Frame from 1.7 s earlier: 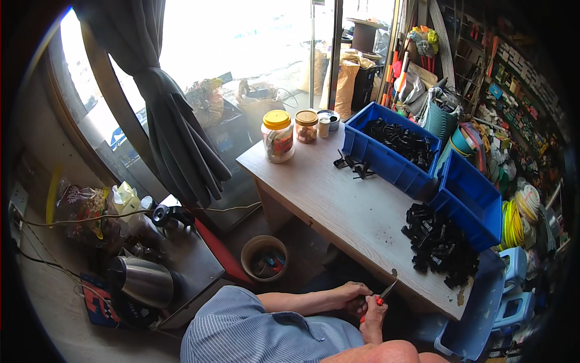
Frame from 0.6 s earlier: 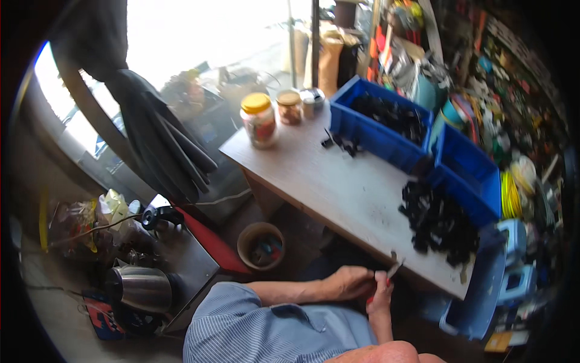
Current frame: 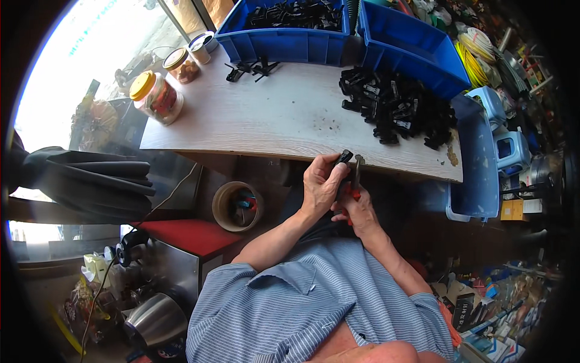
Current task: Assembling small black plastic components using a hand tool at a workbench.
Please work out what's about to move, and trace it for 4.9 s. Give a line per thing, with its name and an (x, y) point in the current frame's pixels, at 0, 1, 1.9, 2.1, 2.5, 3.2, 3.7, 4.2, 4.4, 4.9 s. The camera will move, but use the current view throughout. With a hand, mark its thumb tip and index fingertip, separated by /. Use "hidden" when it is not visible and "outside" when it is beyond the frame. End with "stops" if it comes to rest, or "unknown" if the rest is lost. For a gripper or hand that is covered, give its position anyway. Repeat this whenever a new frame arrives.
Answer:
red-handled scissors: (356, 189) (353, 192) (352, 195) (352, 192) (366, 190) (369, 199) stops
small black plastic component: (343, 161) (348, 163) (348, 165) (349, 163) (362, 142) hidden hidden hidden hidden hidden
small black plastic component: (265, 71) (265, 71) (265, 71) (265, 71) (265, 71) (264, 67) (269, 84) (297, 95) (332, 144) hidden
left hand: (343, 165)/(340, 157) (347, 167)/(345, 161) (349, 169)/(346, 162) (350, 168)/(347, 161) (363, 147)/(359, 141) (272, 77)/(269, 62) (276, 96)/(275, 86) (303, 104)/(300, 104) (329, 150)/(327, 151) (343, 184)/(345, 183)
right hand: (341, 193)/(340, 189) (338, 199)/(336, 190) (339, 200)/(336, 194) (338, 198)/(336, 197) (353, 194)/(350, 195) (363, 202)/(358, 204) (364, 201)/(359, 204) (356, 202)/(354, 204) (355, 201)/(354, 204) (355, 197)/(354, 193)

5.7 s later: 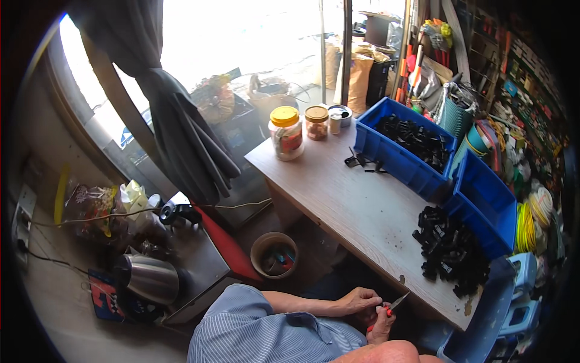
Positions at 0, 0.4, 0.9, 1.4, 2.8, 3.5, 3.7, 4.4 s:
red-handled scissors: (389, 310) (388, 309) (391, 307) (391, 306) (379, 301) (377, 302) (378, 303) (393, 314)
left hand: (380, 298)/(379, 304) (381, 299)/(379, 302) (376, 297)/(378, 299) (369, 313)/(381, 301) (386, 277)/(388, 271) (387, 281)/(388, 275) (388, 282)/(389, 276) (410, 199)/(416, 188)
right hand: (380, 307)/(383, 304) (378, 306)/(380, 304) (381, 303)/(382, 303) (385, 302)/(384, 302) (369, 297)/(369, 291) (364, 300)/(364, 295) (367, 301)/(362, 300) (386, 312)/(383, 309)

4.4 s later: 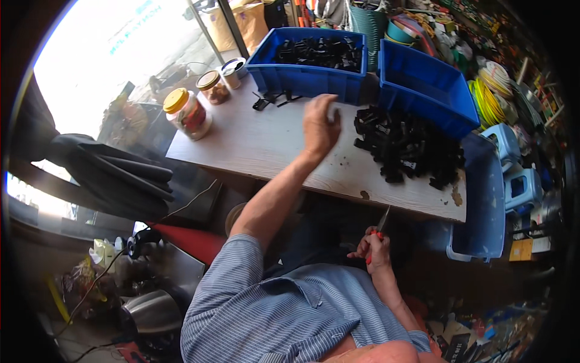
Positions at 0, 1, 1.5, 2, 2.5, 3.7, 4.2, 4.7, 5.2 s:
red-handled scissors: (378, 233) (372, 223) (376, 223) (375, 220) (377, 222) (377, 221) (376, 223) (370, 222) (363, 229)
small black plastic component: (260, 104) (339, 176) (370, 209) (359, 214) hidden hidden hidden hidden (347, 206)
left hand: (334, 111)/(334, 98) (335, 183)/(334, 170) (360, 214)/(368, 203) (359, 207)/(363, 196) (359, 213)/(363, 204) (354, 218)/(361, 219) (348, 242)/(356, 221) (347, 234)/(350, 222) (344, 209)/(347, 204)
right hand: (369, 235)/(366, 232) (360, 224)/(358, 227) (369, 219)/(364, 217) (363, 217)/(362, 217) (364, 222)/(366, 217) (365, 219)/(367, 222) (363, 221)/(366, 221) (357, 218)/(357, 223) (351, 230)/(349, 229)

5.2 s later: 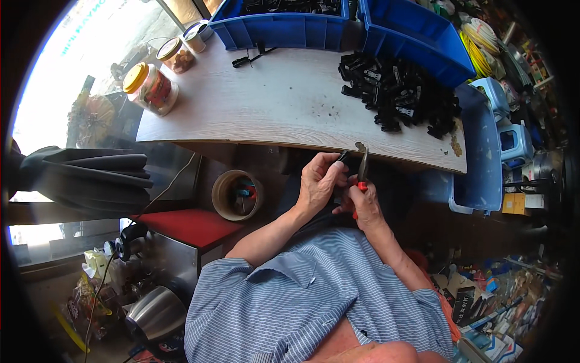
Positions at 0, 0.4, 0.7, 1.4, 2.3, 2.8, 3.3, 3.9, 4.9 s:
red-handled scissors: (362, 183) (356, 184) (354, 184) (354, 186) (356, 189) (363, 187) (374, 185) (385, 198) (387, 200)
small black plastic component: (342, 160) (345, 153) (347, 154) (348, 151) (353, 156) (358, 144) (373, 143) (387, 149) hidden
left hand: (339, 163)/(341, 157) (341, 157)/(343, 153) (342, 156)/(343, 152) (346, 156)/(345, 150) (353, 164)/(349, 156) (356, 150)/(353, 144) (361, 139)/(369, 144) (374, 142)/(385, 151) (279, 54)/(280, 44)
right hand: (349, 186)/(346, 185) (341, 186)/(338, 180) (341, 190)/(338, 180) (339, 192)/(340, 178) (340, 188)/(336, 188) (351, 188)/(344, 189) (366, 188)/(363, 186) (376, 195)/(374, 199) (378, 197)/(379, 200)

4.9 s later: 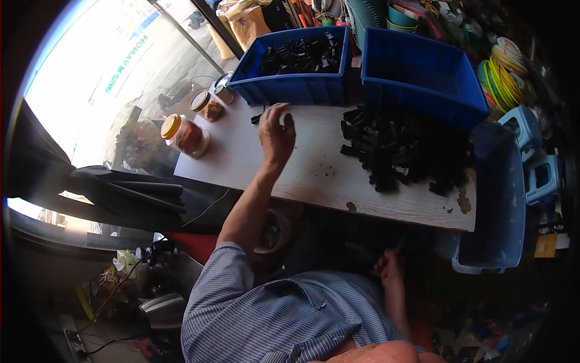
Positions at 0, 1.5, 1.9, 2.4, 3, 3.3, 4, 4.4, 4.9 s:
red-handled scissors: (395, 253) (386, 243) (379, 236) (373, 235) (368, 234) (373, 230) (373, 231) (364, 235) (352, 234)
small black plastic component: (257, 119) hidden hidden hidden hidden hidden hidden (333, 231) (336, 206)
left hand: (287, 114)/(286, 105) (358, 225)/(361, 213) (357, 227)/(362, 214) (357, 226)/(360, 232) (353, 226)/(358, 230) (341, 234)/(354, 226) (348, 254)/(347, 237) (337, 235)/(336, 224) (336, 209)/(338, 202)
right hand: (387, 250)/(386, 253) (373, 243)/(372, 238) (367, 237)/(373, 230) (359, 236)/(361, 235) (354, 234)/(359, 236) (359, 228)/(363, 230) (364, 228)/(363, 229) (357, 231)/(354, 236) (337, 239)/(338, 233)

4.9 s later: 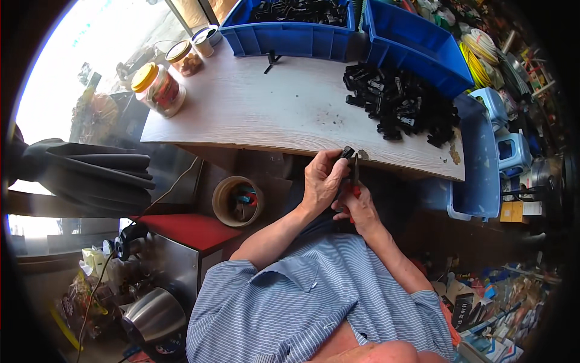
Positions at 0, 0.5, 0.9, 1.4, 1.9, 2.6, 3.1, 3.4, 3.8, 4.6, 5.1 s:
red-handled scissors: (356, 186) (355, 188) (354, 190) (357, 193) (379, 192) (380, 192) (376, 193) (380, 192) (381, 189) (376, 187) (378, 186)
small black plastic component: (272, 60) (272, 60) (272, 60) (272, 60) (272, 60) (292, 63) (302, 84) (356, 152) hidden hidden (357, 179)
left hand: (343, 159)/(342, 153) (346, 161)/(345, 155) (348, 162)/(346, 156) (355, 167)/(351, 159) (408, 86)/(403, 66) (291, 70)/(289, 60) (307, 88)/(301, 84) (353, 158)/(352, 144) (360, 193)/(362, 180) (356, 192)/(360, 179) (356, 189)/(354, 166)
right hand: (343, 192)/(340, 187) (341, 194)/(340, 184) (341, 194)/(340, 184) (341, 195)/(338, 194) (366, 195)/(365, 192) (372, 194)/(368, 195) (367, 195)/(364, 197) (365, 190)/(363, 194) (370, 187)/(367, 183) (362, 185)/(363, 184) (365, 186)/(364, 181)

